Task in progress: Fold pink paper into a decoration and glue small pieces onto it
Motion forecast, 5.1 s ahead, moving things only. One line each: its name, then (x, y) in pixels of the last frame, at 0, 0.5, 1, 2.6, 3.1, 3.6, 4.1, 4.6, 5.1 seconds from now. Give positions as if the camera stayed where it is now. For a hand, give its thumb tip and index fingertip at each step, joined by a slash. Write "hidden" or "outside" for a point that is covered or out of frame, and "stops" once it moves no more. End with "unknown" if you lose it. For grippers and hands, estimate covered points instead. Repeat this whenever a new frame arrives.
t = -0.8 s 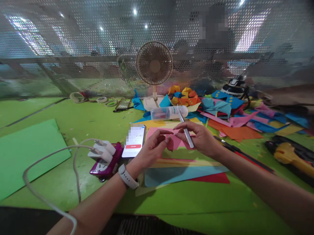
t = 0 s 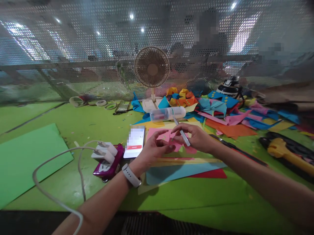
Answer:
folded pink paper decoration: (175, 142) (175, 144) (175, 144) (175, 135) (174, 136) (174, 138) stops
metal tweezers: (182, 133) (180, 133) (180, 134) (199, 149) stops
yellow hot glue gun: (286, 153) (286, 153) (286, 153) hidden hidden hidden (200, 142) (197, 145) (198, 144)
left hand: (175, 147)/(169, 132) (175, 147)/(167, 132) (175, 148)/(168, 133) (161, 130)/(155, 121) (163, 133)/(159, 122) (164, 134)/(161, 125) (166, 135)/(163, 126) (168, 137)/(166, 128) (169, 137)/(167, 128)
right hand: (175, 141)/(171, 133) (175, 145)/(170, 135) (175, 144)/(170, 136) (240, 142)/(227, 137) unknown

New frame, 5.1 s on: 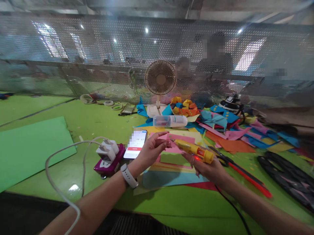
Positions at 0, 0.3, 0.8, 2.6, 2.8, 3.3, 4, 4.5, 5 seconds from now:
folded pink paper decoration: (174, 146) (174, 146) (174, 145) (170, 142) (170, 143) (168, 143) (166, 142) stops
metal tweezers: (197, 158) (197, 158) (197, 158) (197, 158) (197, 158) (196, 146) (188, 138) (181, 138) (181, 140)
yellow hot glue gun: (196, 151) (196, 151) (196, 151) hidden (286, 177) stops
left hand: (170, 143)/(169, 134) (170, 142)/(169, 133) (170, 142)/(169, 133) (161, 133)/(159, 126) (160, 133)/(158, 126) (158, 132)/(155, 125) (157, 132)/(154, 124) (158, 132)/(155, 125) (159, 133)/(156, 127)
right hand: (184, 157)/(183, 154) (184, 158)/(182, 154) (184, 156)/(182, 153) (239, 165)/(244, 167) (199, 163)/(199, 157) (199, 149)/(193, 143) (184, 138)/(182, 139) (177, 139)/(175, 139) (177, 140)/(174, 141)

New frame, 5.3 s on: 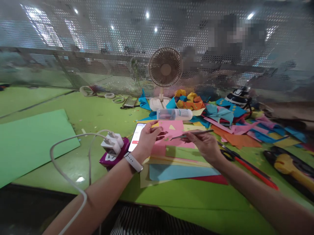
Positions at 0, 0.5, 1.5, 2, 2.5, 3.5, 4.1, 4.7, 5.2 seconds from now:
folded pink paper decoration: (173, 138) (179, 139) (181, 139) (181, 139) (182, 139) (183, 139) stops
metal tweezers: (192, 134) (194, 134) (195, 128) (195, 129) (198, 129) (200, 127) (201, 126) stops
left hand: (163, 128)/(159, 122) (170, 135)/(168, 129) (172, 134)/(169, 126) (173, 134)/(169, 126) (174, 135)/(171, 126) (177, 137)/(172, 128) (177, 138)/(173, 128) stops
right hand: (187, 135)/(184, 134) (189, 136)/(186, 133) (194, 127)/(190, 129) (194, 127)/(190, 129) (195, 127)/(191, 129) (197, 126)/(194, 126) (197, 126)/(195, 125) (201, 124)/(199, 123) (200, 124)/(197, 124)

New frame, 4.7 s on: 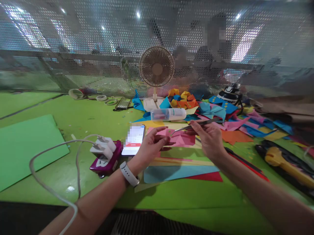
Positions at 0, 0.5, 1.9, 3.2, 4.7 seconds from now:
folded pink paper decoration: (178, 138) (178, 138) (178, 139) (176, 138) (175, 144)
metal tweezers: (193, 125) (194, 125) (195, 125) (189, 135) (185, 139)
left hand: (170, 138)/(167, 129) (171, 139)/(168, 130) (172, 138)/(169, 130) (173, 140)/(171, 130) (174, 139)/(170, 149)
right hand: (193, 123)/(191, 123) (192, 124)/(189, 124) (193, 123)/(190, 124) (180, 134)/(180, 136) (180, 138)/(179, 139)

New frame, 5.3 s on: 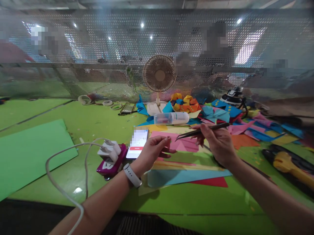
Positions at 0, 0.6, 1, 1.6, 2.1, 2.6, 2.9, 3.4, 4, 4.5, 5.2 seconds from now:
folded pink paper decoration: (180, 144) (181, 146) (181, 146) (182, 146) (182, 146) (182, 145) (181, 144) (182, 143) (182, 143) (183, 143) (179, 150)
metal tweezers: (202, 131) (200, 131) (200, 131) (199, 131) (198, 131) (200, 132) (201, 131) (202, 131) (202, 132) (195, 135) (189, 142)
left hand: (172, 138)/(169, 145) (176, 140)/(174, 146) (174, 140)/(173, 145) (176, 141)/(174, 147) (175, 140)/(174, 146) (173, 141)/(174, 144) (173, 141)/(174, 143) (173, 141)/(174, 141) (174, 143)/(172, 144) (180, 147)/(177, 148) (181, 149)/(175, 153)
right hand: (202, 126)/(194, 130) (198, 127)/(195, 129) (198, 128)/(194, 130) (198, 127)/(195, 130) (198, 127)/(195, 129) (199, 127)/(197, 129) (199, 127)/(197, 129) (200, 127)/(198, 128) (200, 128)/(197, 130) (188, 135)/(181, 134) (181, 144)/(175, 143)

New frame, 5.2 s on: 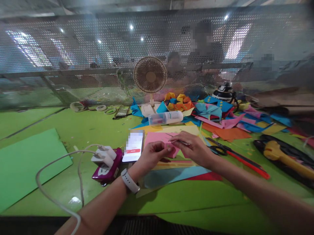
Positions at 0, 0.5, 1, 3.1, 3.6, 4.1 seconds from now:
folded pink paper decoration: (172, 149) (174, 144) (178, 142) (172, 142) (169, 145) (170, 145)
metal tweezers: (180, 141) (187, 137) (195, 130) (189, 152) (189, 152) hidden
yellow hot glue gun: (281, 155) (281, 155) (281, 155) hidden (276, 135) (190, 137)
left hand: (174, 148)/(170, 153) (176, 154)/(172, 148) (169, 147)/(168, 146) (158, 137)/(157, 135) (159, 138)/(158, 136) (159, 139)/(160, 138)
right hand: (174, 144)/(169, 143) (177, 139)/(172, 138) (184, 129)/(177, 123) unknown

